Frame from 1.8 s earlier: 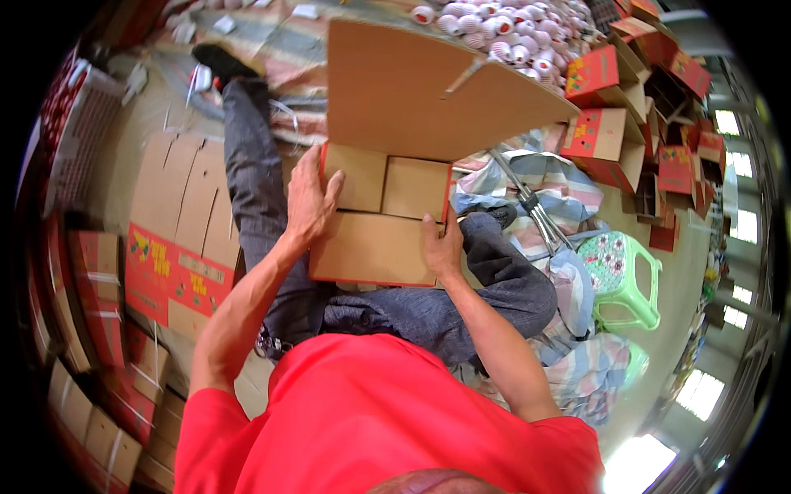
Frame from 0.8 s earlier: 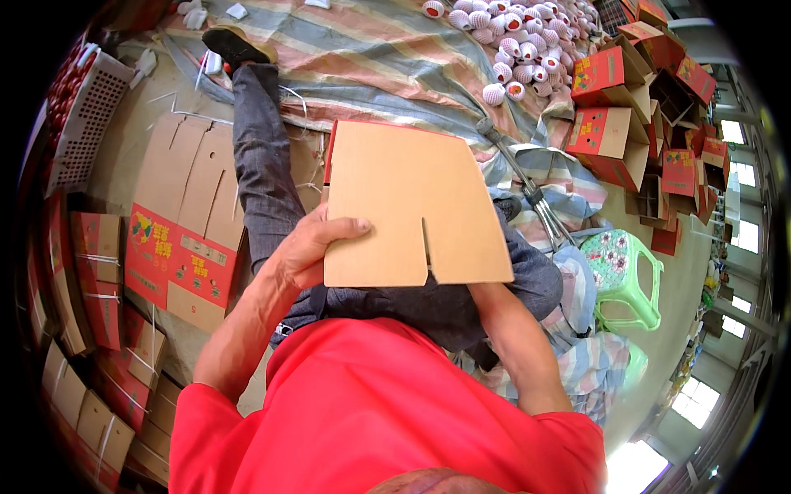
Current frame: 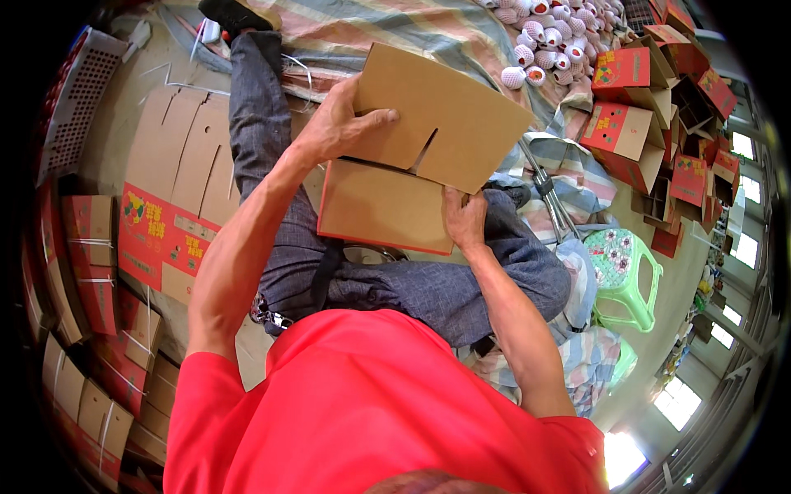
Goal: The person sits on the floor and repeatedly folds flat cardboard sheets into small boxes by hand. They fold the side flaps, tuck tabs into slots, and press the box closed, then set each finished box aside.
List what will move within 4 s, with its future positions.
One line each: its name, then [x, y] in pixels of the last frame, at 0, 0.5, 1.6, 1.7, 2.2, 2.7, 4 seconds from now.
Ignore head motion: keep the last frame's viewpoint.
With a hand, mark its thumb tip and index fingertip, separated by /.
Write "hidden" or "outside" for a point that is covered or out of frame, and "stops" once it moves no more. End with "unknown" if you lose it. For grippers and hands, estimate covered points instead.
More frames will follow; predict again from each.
red and brown cardboard box: [402, 173] [402, 175] [390, 191] [389, 192] [385, 208] [393, 218] [393, 191]
left hand: [394, 115]/[392, 91] [374, 133]/[372, 115] [404, 136]/[426, 112] [402, 141]/[421, 119] [407, 156]/[420, 140] [401, 172]/[422, 147] [387, 140]/[392, 122]
right hand: [446, 184]/[454, 172] [456, 188]/[459, 170] [445, 193]/[456, 172] [443, 196]/[453, 176] [442, 207]/[447, 192] [442, 208]/[444, 193] [463, 171]/[460, 137]

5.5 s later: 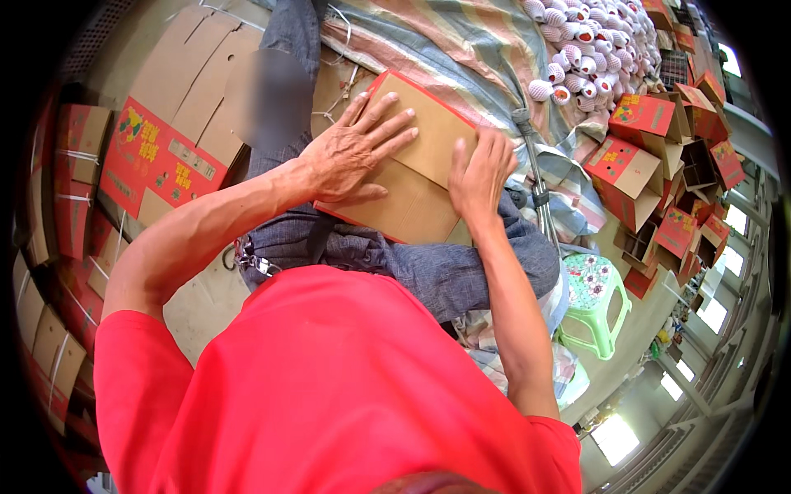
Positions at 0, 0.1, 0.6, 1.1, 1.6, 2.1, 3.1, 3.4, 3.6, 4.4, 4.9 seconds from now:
red and brown cardboard box: [414, 163] [406, 161] [414, 144] [447, 150] [426, 123] [430, 121] [418, 113] [430, 112] [454, 65] hidden hidden
left hand: [384, 192]/[415, 128] [382, 194]/[414, 130] [374, 114]/[374, 75] [386, 111]/[379, 107] [407, 201]/[416, 194] [387, 123]/[399, 109] [375, 132]/[386, 112] [403, 148]/[418, 122] [352, 195]/[362, 173] [346, 187]/[350, 169] [349, 190]/[357, 172]
right hand: [449, 148]/[476, 125] [444, 130]/[466, 112] [460, 117]/[476, 100] [521, 170]/[520, 156] [517, 151]/[505, 142] [469, 146]/[467, 152] [455, 139]/[458, 147] [471, 146]/[471, 157] [486, 119]/[479, 126] outside [532, 32]/[533, 34]

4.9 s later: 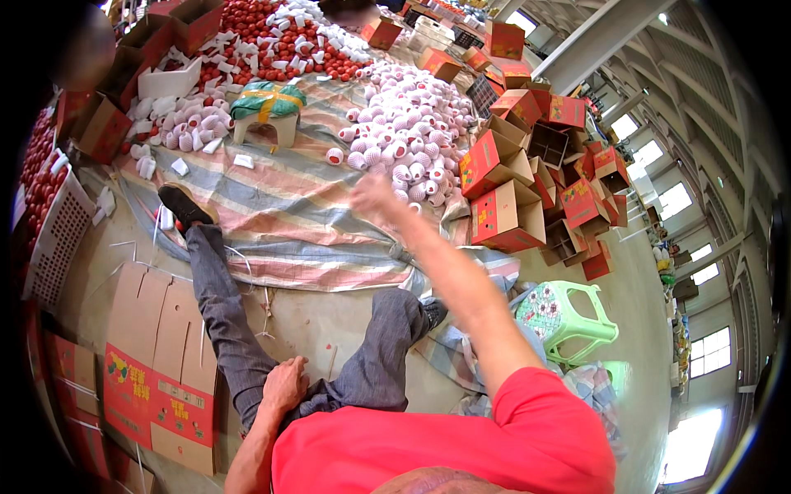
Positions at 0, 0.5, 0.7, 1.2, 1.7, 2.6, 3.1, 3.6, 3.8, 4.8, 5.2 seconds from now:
red and brown cardboard box blank: [161, 364] [161, 364] [161, 364] [160, 375] [162, 376] [127, 359] [88, 320] [249, 192] [358, 217] [296, 275] [275, 294]
left hand: [305, 376]/[304, 362] [209, 370]/[193, 360] [197, 398]/[179, 405] [201, 431]/[186, 447] [207, 453]/[206, 468] [120, 435]/[114, 426] unknown
right hand: [354, 190]/[355, 191] [302, 289]/[300, 283] [312, 301]/[311, 291] [325, 301]/[323, 291] [330, 300]/[326, 290] [307, 309]/[301, 300] [297, 291]/[293, 280] [446, 190]/[425, 187] [503, 212]/[482, 199] [334, 191]/[330, 181] [289, 242]/[286, 220]

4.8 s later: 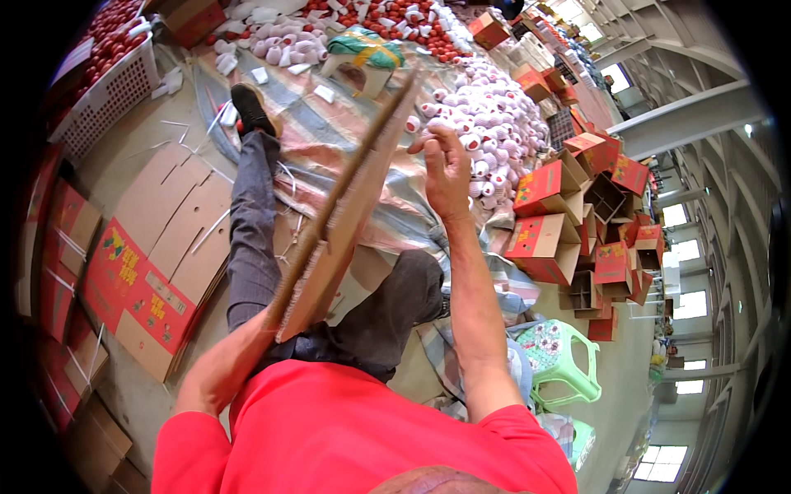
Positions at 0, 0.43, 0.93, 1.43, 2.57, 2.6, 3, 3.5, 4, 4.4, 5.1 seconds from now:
red and brown cardboard box blank: [346, 210] [331, 214] [348, 219] [368, 214] [415, 258] [415, 257] [381, 255] [383, 256] [383, 262] [383, 265] [370, 275]
left hand: [335, 274]/[338, 254] [302, 200]/[332, 168] [347, 218]/[358, 167] [338, 214]/[345, 158] [404, 255]/[398, 245] [395, 250]/[390, 239] [412, 222]/[379, 213] [433, 237]/[419, 226] [378, 278]/[384, 253] [358, 293]/[367, 259] [388, 269]/[393, 249]
right hand: [429, 143]/[425, 134] [363, 172]/[368, 151] [377, 142]/[385, 115] [437, 133]/[434, 138] [521, 147]/[492, 143] [530, 149]/[497, 143] [455, 157]/[432, 171] [376, 256]/[367, 239] [393, 268]/[390, 254] [428, 246]/[432, 227] [401, 260]/[394, 244]

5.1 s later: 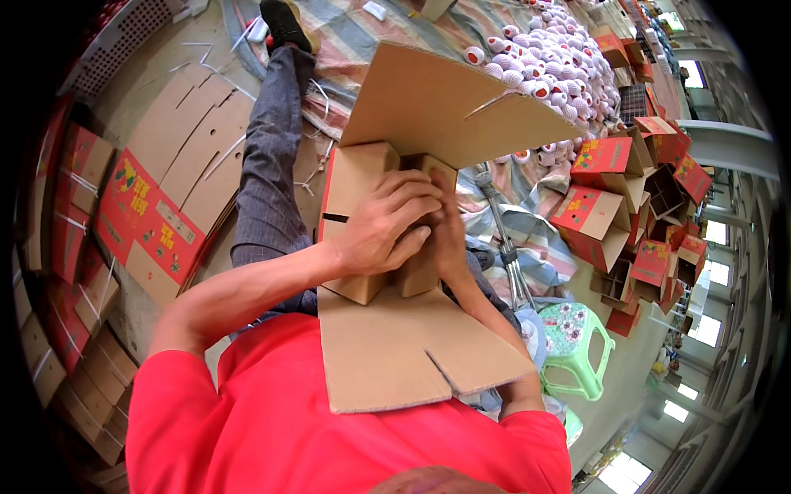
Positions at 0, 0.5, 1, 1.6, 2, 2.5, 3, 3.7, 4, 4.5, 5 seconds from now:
red and brown cardboard box blank: [395, 228] [392, 224] [393, 214] [394, 205] [393, 210] [385, 214] [385, 217] [400, 217] [400, 221] [387, 220] [387, 222]
left hand: [418, 229]/[428, 206] [370, 210]/[384, 179] [366, 204]/[361, 154] [370, 191]/[372, 144] [368, 194]/[371, 147] [357, 194]/[363, 149] [314, 309]/[332, 274] [318, 183]/[357, 154] [345, 201]/[377, 174] [325, 242]/[353, 208] [322, 240]/[350, 209]
right hand: [437, 214]/[432, 193] [406, 229]/[407, 207] [404, 225]/[404, 206] [411, 212]/[413, 186] [426, 201]/[456, 183] [415, 216]/[443, 194] [416, 213]/[446, 193] unknown

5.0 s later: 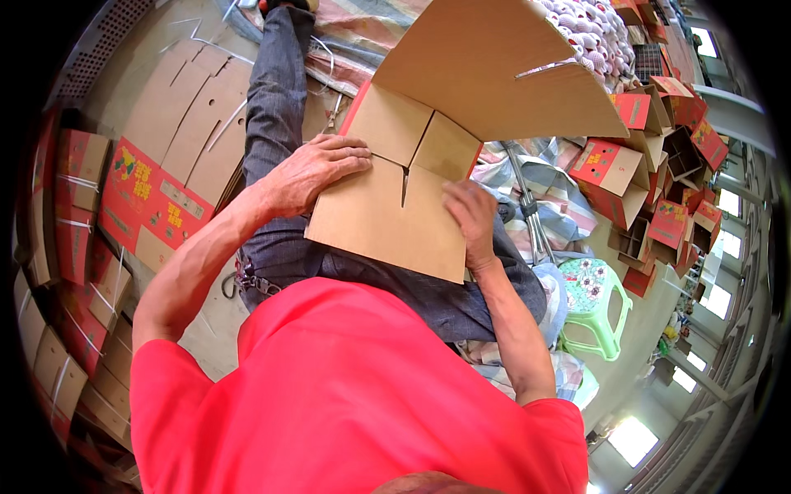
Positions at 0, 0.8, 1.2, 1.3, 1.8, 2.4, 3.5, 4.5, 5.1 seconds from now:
red and brown cardboard box blank: [408, 175] [410, 187] [414, 182] [416, 183] [415, 177] [419, 169] [404, 173] [425, 194] [422, 159]
left hand: [339, 198]/[368, 163] [354, 193]/[377, 170] [340, 190]/[371, 165] [326, 214]/[359, 182] [358, 192]/[367, 165] [376, 159]/[372, 138] [362, 136]/[338, 96] [407, 209]/[411, 182] [424, 119]/[427, 95]
right hand: [444, 215]/[452, 194] [444, 236]/[443, 225] [445, 227]/[448, 216] [444, 226]/[447, 215] [444, 217]/[446, 201] [453, 212]/[471, 194] [436, 195]/[456, 173] [446, 218]/[453, 191] [438, 192]/[440, 174]

